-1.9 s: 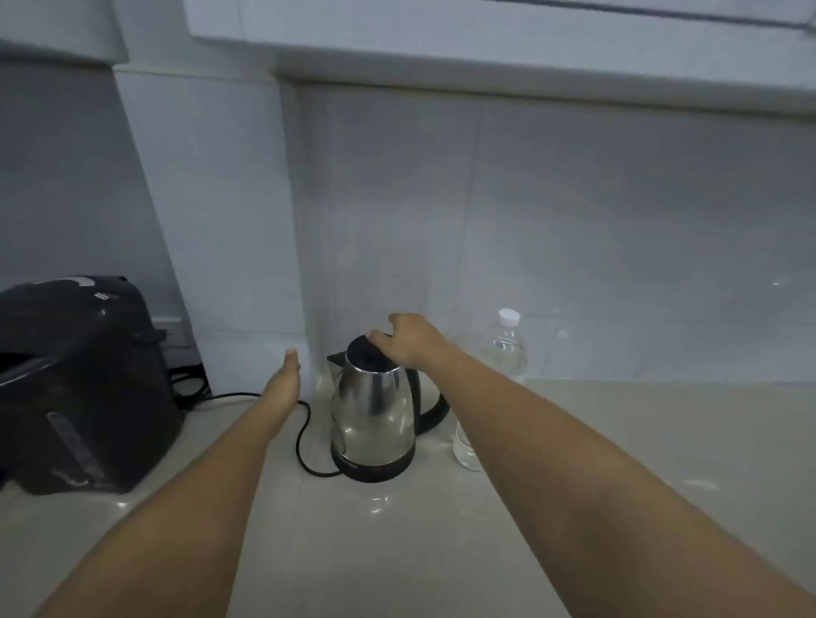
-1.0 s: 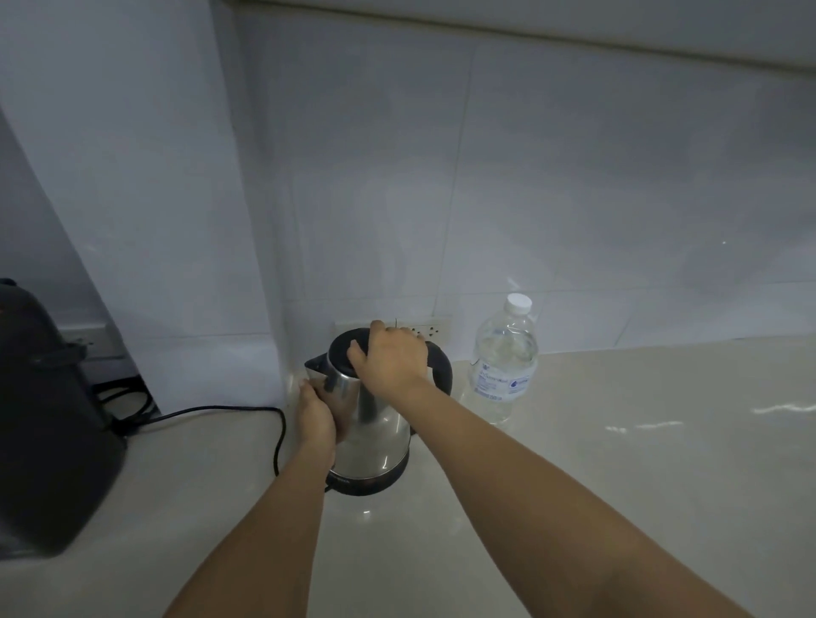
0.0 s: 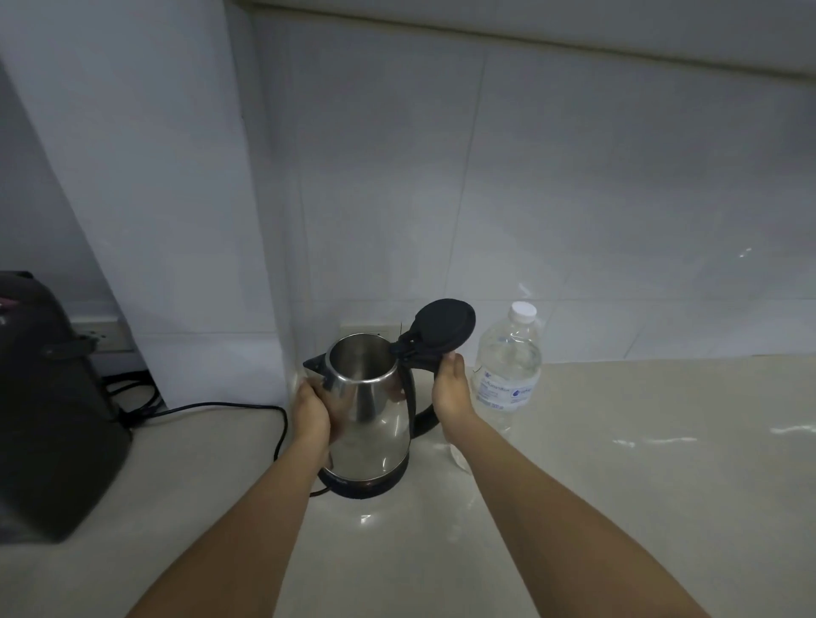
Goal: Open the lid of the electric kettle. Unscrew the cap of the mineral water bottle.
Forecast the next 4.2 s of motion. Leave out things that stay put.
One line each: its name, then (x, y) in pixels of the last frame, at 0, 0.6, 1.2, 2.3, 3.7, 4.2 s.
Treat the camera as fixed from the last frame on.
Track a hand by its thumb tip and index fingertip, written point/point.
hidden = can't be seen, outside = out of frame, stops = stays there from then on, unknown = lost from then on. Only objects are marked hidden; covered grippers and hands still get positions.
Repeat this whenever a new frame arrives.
stainless steel electric kettle with black lid: (366, 420) (354, 497) (352, 571) stops
clear plastic water bottle: (502, 386) (502, 386) (502, 386) (502, 395) (549, 424) (550, 420)
white bottle cap: (523, 311) (523, 311) (523, 311) (527, 305) (616, 334) (480, 522)
left hand: (309, 378)/(335, 384) (273, 456)/(305, 466) (262, 544)/(289, 577) (539, 301)/(523, 287) (636, 318)/(591, 329) (487, 527)/(472, 504)
right hand: (451, 352)/(441, 353) (456, 404)/(435, 406) (454, 476)/(433, 476) (488, 427)/(513, 388) (526, 452)/(564, 426) (532, 458)/(566, 424)

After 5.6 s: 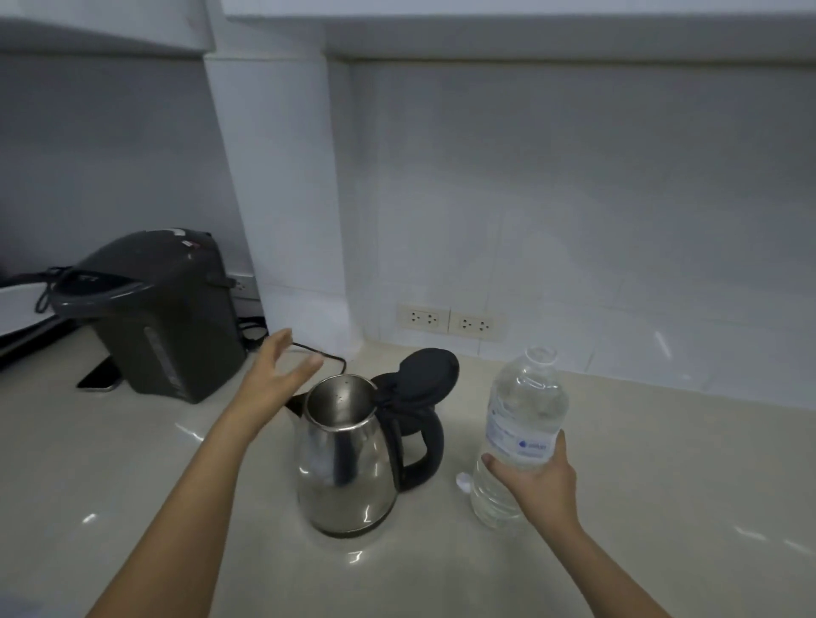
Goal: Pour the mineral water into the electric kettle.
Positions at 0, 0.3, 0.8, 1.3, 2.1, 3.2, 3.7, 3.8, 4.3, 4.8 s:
clear plastic water bottle: (519, 440) (502, 447) (491, 447) (455, 441) (439, 542) (450, 550) (452, 548) stops
left hand: (322, 354)/(296, 328) (332, 426)/(291, 376) (339, 447)/(315, 419) (341, 448)/(312, 423) (339, 461)/(311, 423) (339, 460)/(312, 419) stops
right hand: (483, 460)/(527, 436) (466, 467)/(510, 443) (456, 469)/(501, 447) (413, 482)/(467, 436) (391, 556)/(423, 466) (398, 564)/(436, 473) (399, 563)/(436, 472) (399, 562)/(435, 471) (400, 558)/(436, 465) (404, 556)/(437, 460)

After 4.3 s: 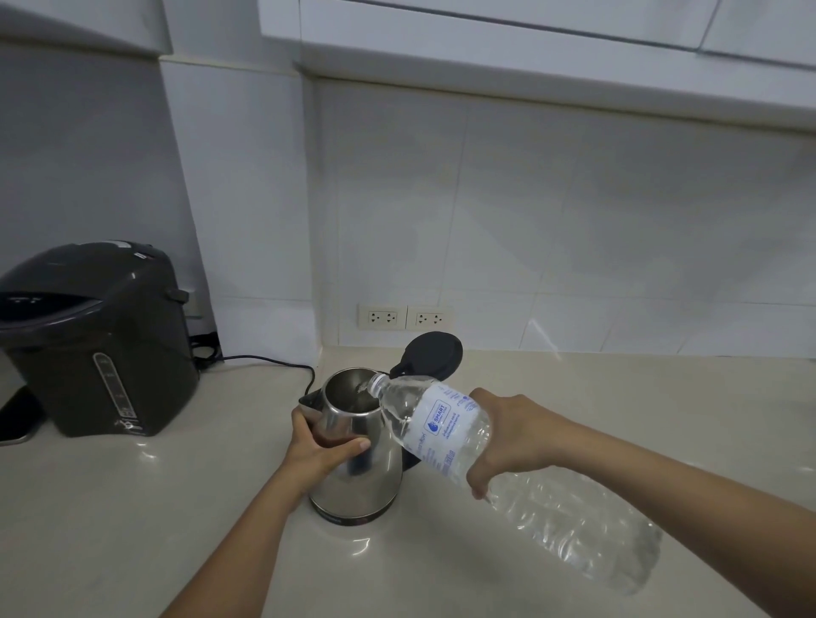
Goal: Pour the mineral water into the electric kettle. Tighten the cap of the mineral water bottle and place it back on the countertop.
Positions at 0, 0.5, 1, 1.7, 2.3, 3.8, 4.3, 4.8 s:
clear plastic water bottle: (505, 474) (508, 473) (505, 473) (507, 473) (500, 472) (527, 401) (550, 397) (543, 397)
left hand: (366, 443)/(324, 415) (366, 443)/(323, 414) (366, 443)/(323, 416) (366, 443)/(323, 414) (366, 443)/(322, 415) (549, 357)/(519, 301) (571, 381)/(552, 328) (521, 333)/(521, 343)
right hand: (470, 492)/(469, 421) (473, 489)/(469, 417) (472, 491)/(470, 421) (472, 490)/(469, 420) (464, 488)/(459, 415) (494, 431)/(527, 364) (521, 422)/(552, 375) (523, 422)/(551, 381)

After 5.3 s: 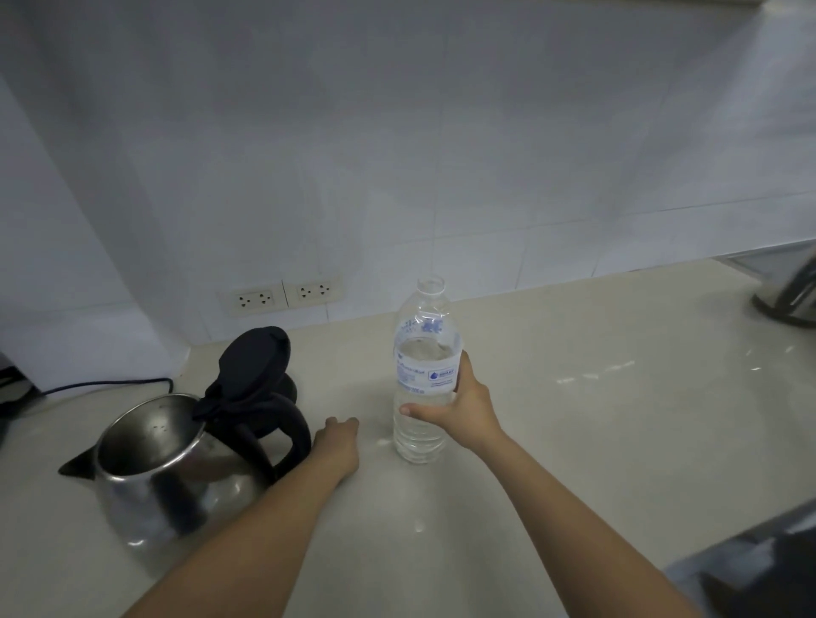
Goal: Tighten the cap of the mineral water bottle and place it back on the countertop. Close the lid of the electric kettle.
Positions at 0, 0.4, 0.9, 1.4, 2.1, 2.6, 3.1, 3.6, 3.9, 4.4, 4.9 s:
stainless steel electric kettle with black lid: (176, 484) (176, 484) (176, 484) (176, 484) (176, 484) (176, 484) (176, 484) (176, 484) (176, 484) (159, 513) (153, 515)
white bottle cap: (353, 406) (367, 368) (433, 278) stops
left hand: (341, 447)/(349, 430) (376, 371)/(369, 357) (452, 290)/(432, 275) (457, 283)/(423, 280) (455, 297)/(447, 284) (444, 297)/(450, 279) (445, 294)/(437, 281) (263, 247)/(266, 238) outside/(30, 374) (67, 474)/(137, 459) (95, 473)/(158, 470)
right hand: (402, 412)/(436, 351) (402, 413)/(436, 355) (400, 412)/(435, 354) (402, 411)/(434, 354) (401, 410)/(428, 368) (400, 411)/(429, 367) (400, 411)/(429, 367) (363, 455)/(370, 458) (296, 375)/(277, 385) (256, 350)/(233, 371) (152, 353)/(153, 384)

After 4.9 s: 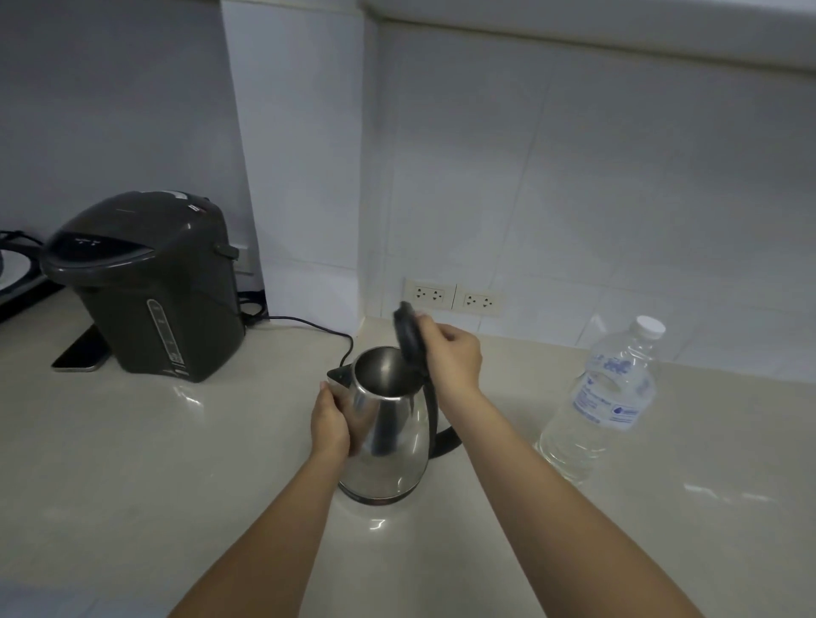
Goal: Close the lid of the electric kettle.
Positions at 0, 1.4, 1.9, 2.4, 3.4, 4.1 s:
stainless steel electric kettle with black lid: (385, 429) (382, 442) (388, 428) (401, 364) (418, 331) (420, 337)
left hand: (327, 385)/(355, 401) (336, 393)/(354, 401) (335, 395)/(346, 403) (353, 334)/(365, 342) (375, 306)/(392, 310) (374, 311)/(391, 316)
right hand: (416, 313)/(409, 336) (364, 353)/(390, 344) (472, 363)/(448, 396) (486, 329)/(464, 343) (491, 303)/(471, 315) (478, 295)/(465, 316)

